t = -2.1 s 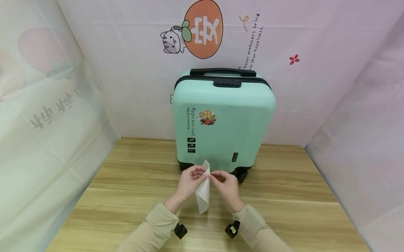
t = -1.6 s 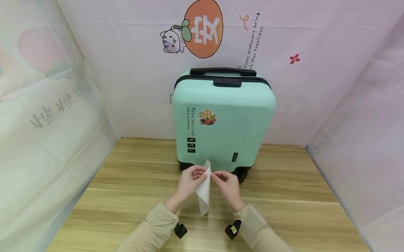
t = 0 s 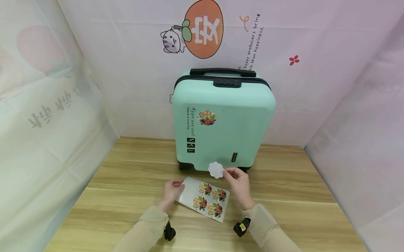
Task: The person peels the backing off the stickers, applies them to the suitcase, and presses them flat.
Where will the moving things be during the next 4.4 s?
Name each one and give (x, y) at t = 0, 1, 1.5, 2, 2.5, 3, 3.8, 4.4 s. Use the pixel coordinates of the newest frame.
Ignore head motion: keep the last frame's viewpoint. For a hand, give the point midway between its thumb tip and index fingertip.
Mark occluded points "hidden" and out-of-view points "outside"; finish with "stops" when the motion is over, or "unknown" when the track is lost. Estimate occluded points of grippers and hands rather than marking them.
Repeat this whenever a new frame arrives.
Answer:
fruit and flower sticker: (216, 169) (210, 169) (211, 168) (214, 166) (218, 161) (220, 157) (227, 134) (231, 125)
left hand: (187, 184) (211, 177) (208, 172) (211, 170) (210, 161) (218, 155) (225, 133) (228, 124)
right hand: (227, 171) (218, 167) (220, 165) (224, 165) (228, 163) (231, 157) (237, 135) (240, 127)

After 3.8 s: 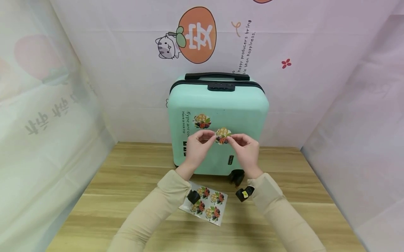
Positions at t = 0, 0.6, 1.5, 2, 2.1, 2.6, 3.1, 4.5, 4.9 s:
fruit and flower sticker: (222, 136) (225, 127) (229, 124) stops
left hand: (220, 135) (223, 127) (228, 123) (228, 123) (228, 123) (227, 123) (223, 125) (220, 138) (214, 141)
right hand: (232, 137) (235, 129) (239, 124) (239, 124) (239, 124) (239, 124) (240, 125) (235, 131) (229, 132)

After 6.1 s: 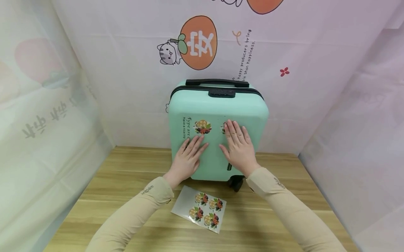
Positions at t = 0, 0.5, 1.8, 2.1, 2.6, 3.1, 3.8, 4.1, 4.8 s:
left hand: (208, 151) (208, 152) (207, 152) (207, 152) (199, 165) (188, 184) (185, 202) (187, 204) (188, 207)
right hand: (227, 135) (223, 140) (227, 136) (235, 136) (224, 168) (224, 195) (221, 206) (219, 207) (217, 209)

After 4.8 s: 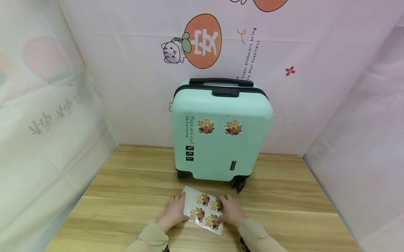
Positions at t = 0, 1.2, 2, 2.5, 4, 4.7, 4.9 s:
white sticker sheet: (203, 209) (203, 208) (207, 189) (201, 194) (196, 201) stops
fruit and flower sticker: (203, 200) (206, 196) (208, 176) (200, 181) (203, 190) stops
left hand: (191, 206) (193, 194) (185, 176) (192, 174) (201, 185) stops
right hand: (220, 209) (219, 198) (224, 180) (217, 184) (207, 184) (206, 188) (206, 189)

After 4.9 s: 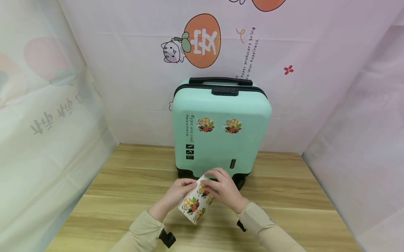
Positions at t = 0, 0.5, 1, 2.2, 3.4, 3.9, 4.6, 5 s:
white sticker sheet: (196, 200) (195, 197) (193, 197) (194, 199) (196, 201) (191, 199) (184, 200) (185, 203)
fruit and flower sticker: (204, 190) (202, 188) (202, 190) (203, 192) (208, 195) (208, 179) stops
left hand: (204, 185) (203, 180) (203, 182) (204, 182) (195, 181) (192, 187) (183, 185) (184, 176)
right hand: (206, 187) (205, 186) (205, 189) (207, 192) (213, 191) (219, 177) stops

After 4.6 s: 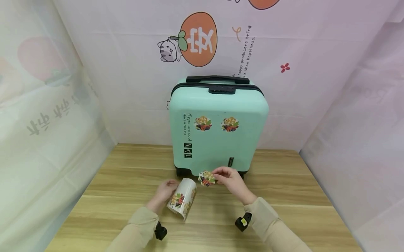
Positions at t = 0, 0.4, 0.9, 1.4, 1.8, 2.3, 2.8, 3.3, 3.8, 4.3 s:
fruit and flower sticker: (207, 178) (206, 180) (204, 181) (201, 181) (199, 174) (199, 155) (201, 144) (203, 141) stops
left hand: (181, 184) (182, 175) (200, 176) (199, 180) (197, 172) (197, 153) (199, 143) (201, 140) stops
right hand: (216, 174) (214, 174) (213, 176) (210, 172) (210, 167) (209, 153) (210, 144) (212, 141) stops

